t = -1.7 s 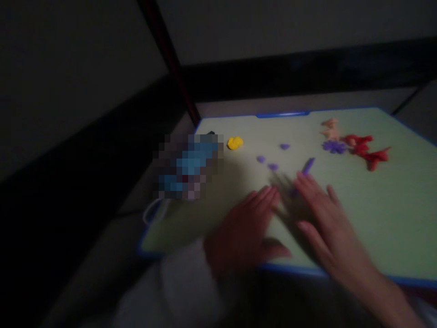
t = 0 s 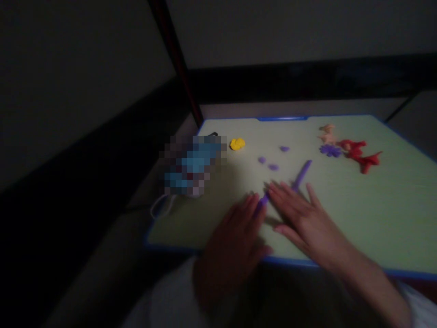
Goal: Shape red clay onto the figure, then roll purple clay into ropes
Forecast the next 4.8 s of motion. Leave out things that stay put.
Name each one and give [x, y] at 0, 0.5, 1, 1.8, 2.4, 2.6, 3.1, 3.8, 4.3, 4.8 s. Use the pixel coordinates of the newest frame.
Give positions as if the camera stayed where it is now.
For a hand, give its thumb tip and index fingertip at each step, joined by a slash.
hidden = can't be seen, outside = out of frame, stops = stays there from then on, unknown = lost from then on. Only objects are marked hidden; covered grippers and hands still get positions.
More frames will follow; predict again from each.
purple clay rope: [263, 202] [262, 204] [269, 204] [269, 209] [269, 206] stops
left hand: [269, 248]/[267, 208] [261, 217]/[253, 180] [256, 210]/[261, 199] [261, 211]/[267, 215] [258, 224]/[259, 200] [270, 246]/[264, 209] [274, 259]/[268, 213] [275, 261]/[265, 210] [269, 260]/[265, 211] [276, 261]/[266, 208]
right hand: [272, 227]/[266, 192] [278, 209]/[268, 193] [286, 204]/[282, 210] [274, 209]/[273, 215] [286, 217]/[276, 205] [278, 238]/[271, 216] [276, 240]/[269, 215] [275, 239]/[265, 218] stops

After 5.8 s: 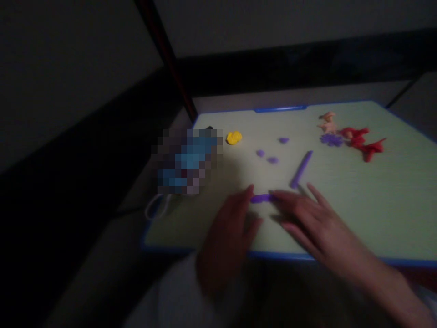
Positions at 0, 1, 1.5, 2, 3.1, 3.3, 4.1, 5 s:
purple clay rope: [269, 198] [269, 202] [272, 202] [276, 202] [283, 201] [285, 202] [288, 200] [276, 201]
left hand: [259, 217]/[256, 191] [262, 204]/[269, 206] [262, 208]/[266, 189] [274, 230]/[271, 189] [280, 204]/[285, 204] [280, 206]/[283, 208] [292, 238]/[291, 201] [272, 235]/[272, 197]
right hand: [285, 222]/[275, 207] [274, 204]/[274, 212] [294, 205]/[283, 198] [304, 218]/[293, 202] [296, 205]/[287, 206] [294, 202]/[289, 209] [296, 201]/[293, 211] [295, 202]/[289, 203]

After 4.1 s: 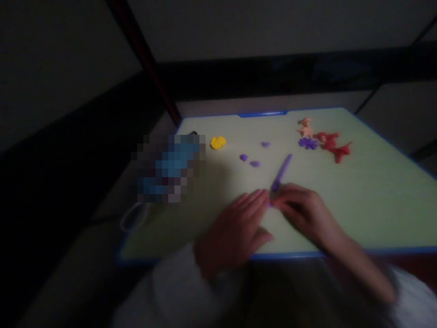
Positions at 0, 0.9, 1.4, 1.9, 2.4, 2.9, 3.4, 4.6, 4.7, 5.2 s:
purple clay rope: [269, 203] [259, 204] [253, 204] [251, 205] [247, 205] [246, 206] [248, 205] stops
left hand: [273, 239]/[273, 204] [255, 238]/[255, 201] [253, 243]/[251, 202] [250, 239]/[246, 201] [252, 242]/[246, 202] [248, 241]/[245, 206] [250, 245]/[248, 213] [248, 240]/[248, 212] [248, 240]/[248, 212] [245, 231]/[245, 205]
right hand: [276, 204]/[274, 213] [275, 204]/[270, 205] [269, 239]/[257, 206] [269, 251]/[257, 207] [254, 251]/[243, 204] [257, 247]/[246, 205] [258, 245]/[247, 206] [257, 242]/[246, 206] stops

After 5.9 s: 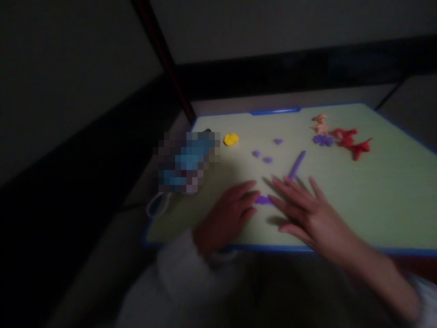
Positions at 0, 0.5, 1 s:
purple clay rope: [265, 200] [265, 201] [276, 204]
left hand: [256, 211]/[262, 195] [263, 221]/[263, 191] [286, 243]/[271, 193]
right hand: [276, 226]/[268, 199] [273, 230]/[267, 191] [289, 226]/[287, 182]

